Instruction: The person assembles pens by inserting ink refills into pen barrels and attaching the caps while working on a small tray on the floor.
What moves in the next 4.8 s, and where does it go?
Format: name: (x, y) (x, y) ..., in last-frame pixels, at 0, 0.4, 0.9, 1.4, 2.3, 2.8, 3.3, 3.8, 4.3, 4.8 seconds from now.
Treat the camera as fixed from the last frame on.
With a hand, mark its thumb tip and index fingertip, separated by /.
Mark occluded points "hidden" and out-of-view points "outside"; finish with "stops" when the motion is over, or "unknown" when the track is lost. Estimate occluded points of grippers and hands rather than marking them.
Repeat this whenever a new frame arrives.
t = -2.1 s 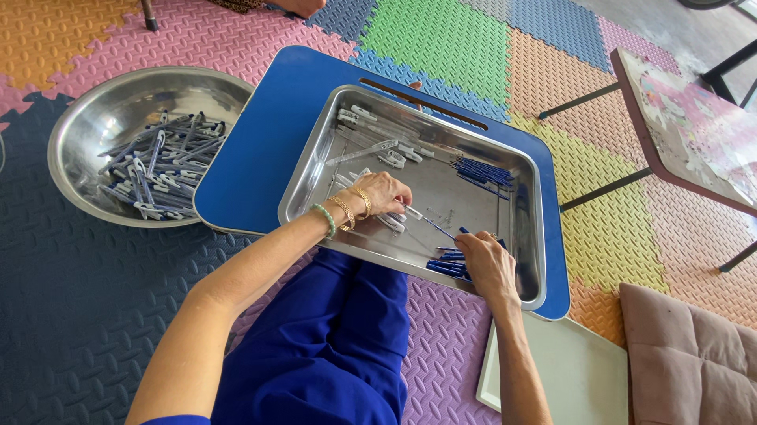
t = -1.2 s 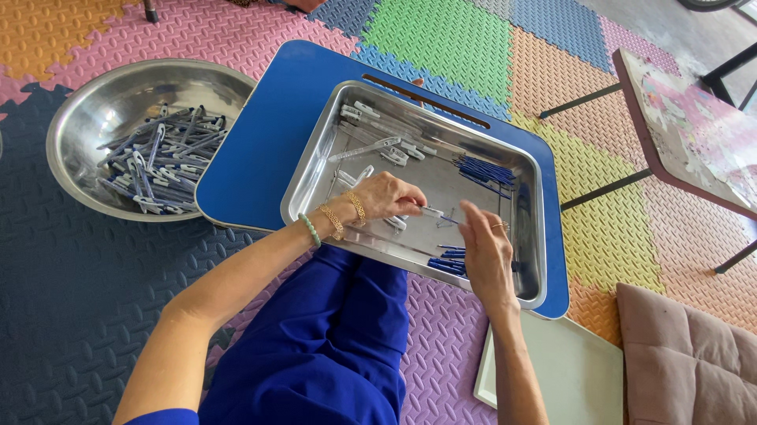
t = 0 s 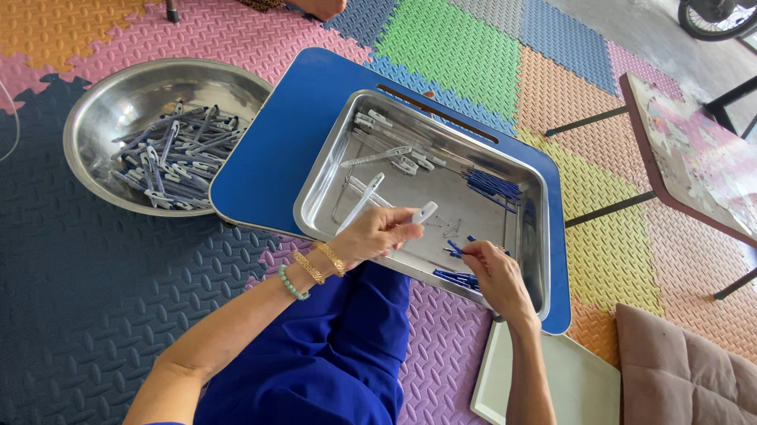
white and clear pen barrel: (421, 215) (422, 232) (426, 250) (424, 258) (430, 260) (436, 253) (240, 213) (212, 271) (299, 331) (288, 306)
blue pen plunger cap: (457, 249) (449, 261) (476, 250) (471, 253) (471, 258) (461, 249) (254, 190) (223, 245) (257, 267) (297, 292)
left hand: (418, 228)/(426, 218) (433, 248)/(427, 256) (420, 265)/(439, 249) (415, 274)/(427, 262) (419, 275)/(431, 260) (421, 261)/(431, 274) (235, 227)/(255, 230) (209, 267)/(220, 237) (306, 322)/(318, 316) (289, 322)/(301, 284)
right hand: (464, 258)/(464, 251) (453, 268)/(461, 250) (505, 252)/(503, 244) (489, 252)/(493, 236) (477, 257)/(486, 249) (469, 268)/(461, 249) (351, 322)/(347, 318) (340, 326)/(340, 330) (341, 324)/(341, 328) (392, 334)/(386, 327)

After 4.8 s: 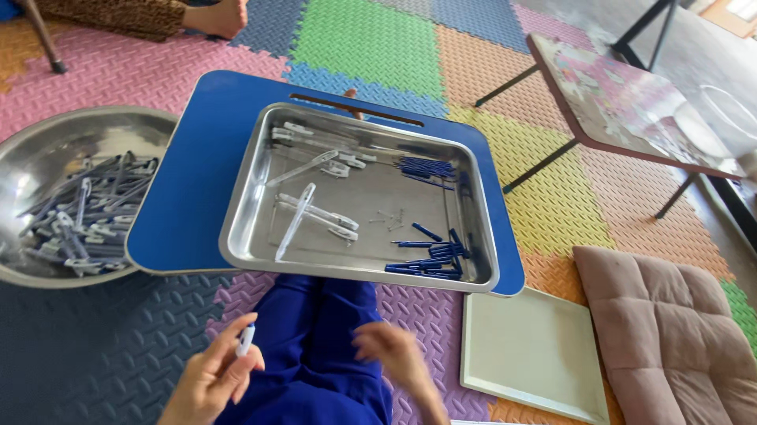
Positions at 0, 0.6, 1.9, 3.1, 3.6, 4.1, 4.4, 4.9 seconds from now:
white and clear pen barrel: (244, 344) (110, 247) (114, 219) hidden hidden hidden hidden hidden
thin blue ink refill: hidden (426, 179) (400, 190) (365, 235) (360, 245) (354, 247) (359, 237) (381, 228)
white and clear pen barrel: (296, 221) (296, 221) (296, 221) (296, 221) (296, 221) (296, 221) (296, 221) (330, 211)
left hand: (248, 359)/(253, 317) (127, 261)/(132, 223) (130, 228)/(125, 213) (333, 223)/(340, 211) (339, 231)/(346, 216) (343, 237)/(346, 221) (340, 229)/(335, 195) (314, 221)/(334, 205)
right hand: (363, 338)/(356, 333) (439, 195)/(440, 171) (402, 212)/(406, 213) (378, 260)/(369, 240) (372, 266)/(368, 251) (368, 266)/(360, 257) (376, 260)/(367, 241) (403, 246)/(390, 230)

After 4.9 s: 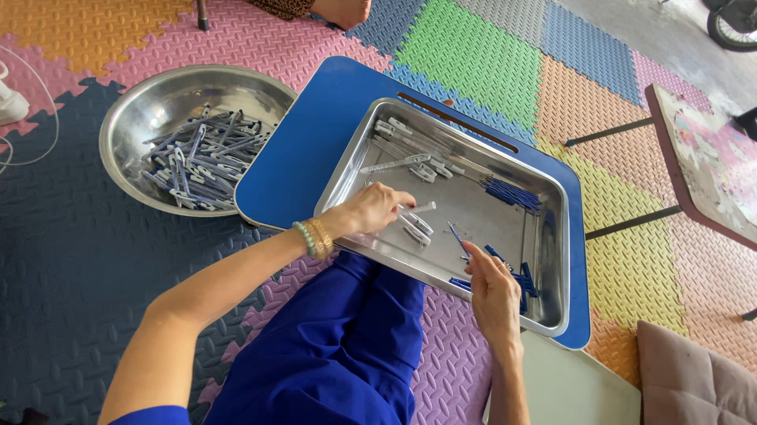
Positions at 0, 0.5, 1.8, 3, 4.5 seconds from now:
white and clear pen barrel: (414, 210) (427, 231) (451, 235) (458, 254) (458, 241)
left hand: (392, 214)/(414, 206) (400, 227)/(420, 229) (434, 250)/(447, 232) (434, 257)/(452, 248) (442, 257)/(457, 240)
right hand: (475, 264)/(467, 244) (475, 273)/(458, 256) (490, 266)/(485, 244) (482, 267)/(479, 259) (509, 251)/(513, 243)

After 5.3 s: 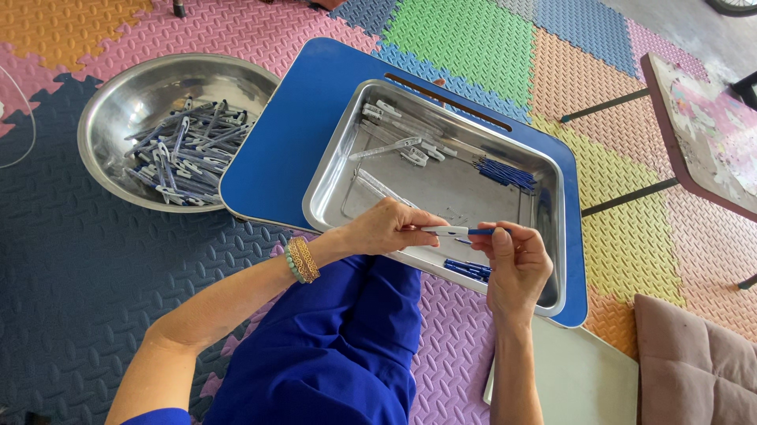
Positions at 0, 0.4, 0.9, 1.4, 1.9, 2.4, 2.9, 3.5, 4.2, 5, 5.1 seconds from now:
blue pen plunger cap: (483, 231) (500, 232) (482, 233) (475, 237) (480, 234) (466, 231) (477, 235) stops
left hand: (433, 238)/(448, 221) (428, 238)/(442, 222) (431, 241)/(445, 224) (432, 246)/(446, 228) (435, 245)/(449, 226) (427, 242)/(442, 224) (435, 249)/(447, 234) (434, 253)/(449, 233) (425, 250)/(439, 233) (428, 254)/(444, 236) (430, 254)/(446, 235)
right hand: (500, 230)/(499, 223) (539, 232)/(531, 234) (510, 229)/(506, 232) (493, 230)/(489, 230) (478, 226)/(490, 228) (474, 232)/(469, 224) (491, 232)/(488, 229) (503, 236)/(487, 233) (507, 238)/(501, 224) (489, 243)/(491, 233) (491, 243)/(493, 232)

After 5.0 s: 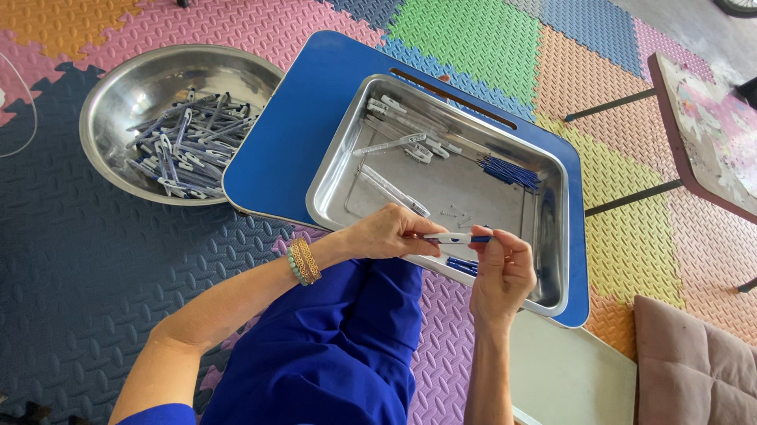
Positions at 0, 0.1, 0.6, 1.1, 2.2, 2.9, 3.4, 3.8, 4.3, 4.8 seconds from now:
left hand: (433, 251)/(449, 233) (435, 251)/(451, 233) (440, 238)/(451, 236) (436, 238)/(443, 244) (440, 234)/(437, 255) (440, 255)/(451, 243) (437, 236)/(448, 241) (443, 254)/(457, 245) stops
right hand: (495, 241)/(497, 231) (497, 241)/(499, 231) (489, 241)/(487, 230) (485, 237)/(477, 237) (503, 244)/(503, 240) (511, 243)/(518, 236) (497, 246)/(500, 233) (511, 242)/(500, 240) (494, 248)/(509, 233) (489, 243)/(486, 239)

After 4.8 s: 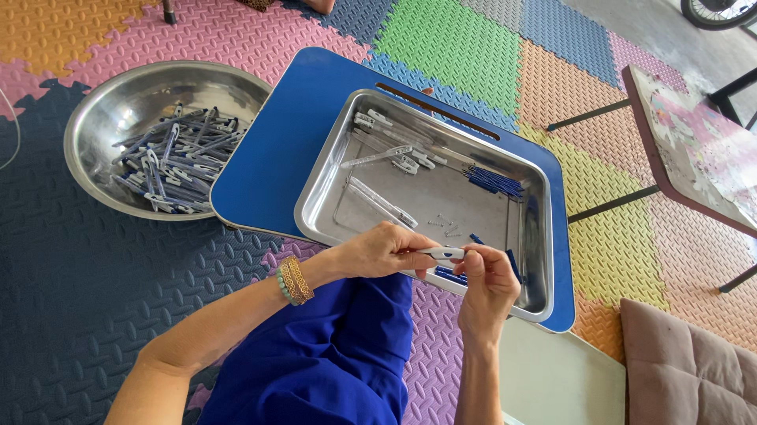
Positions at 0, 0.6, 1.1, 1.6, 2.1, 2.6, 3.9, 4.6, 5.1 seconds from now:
white and clear pen barrel: (438, 253) (435, 250) (425, 248) (429, 254) (429, 256) (432, 257) (366, 305) (345, 311) (262, 244)
blue pen plunger cap: (466, 254) (468, 250) (478, 254) (470, 256) (472, 255) (473, 257) (403, 303) (376, 304) (284, 232)
left hand: (432, 263)/(445, 257) (427, 261)/(441, 247) (416, 260)/(430, 245) (420, 264)/(435, 252) (420, 267)/(435, 254) (424, 267)/(440, 253) (363, 317)/(383, 302) (360, 321)/(378, 309) (268, 263)/(289, 223)
right hand: (474, 251)/(471, 247) (486, 249)/(481, 249) (518, 251)/(507, 258) (500, 250)/(495, 255) (497, 257)/(494, 242) (493, 258)/(491, 246) (416, 300)/(415, 296) (523, 276)/(523, 266) (515, 263)/(512, 256)

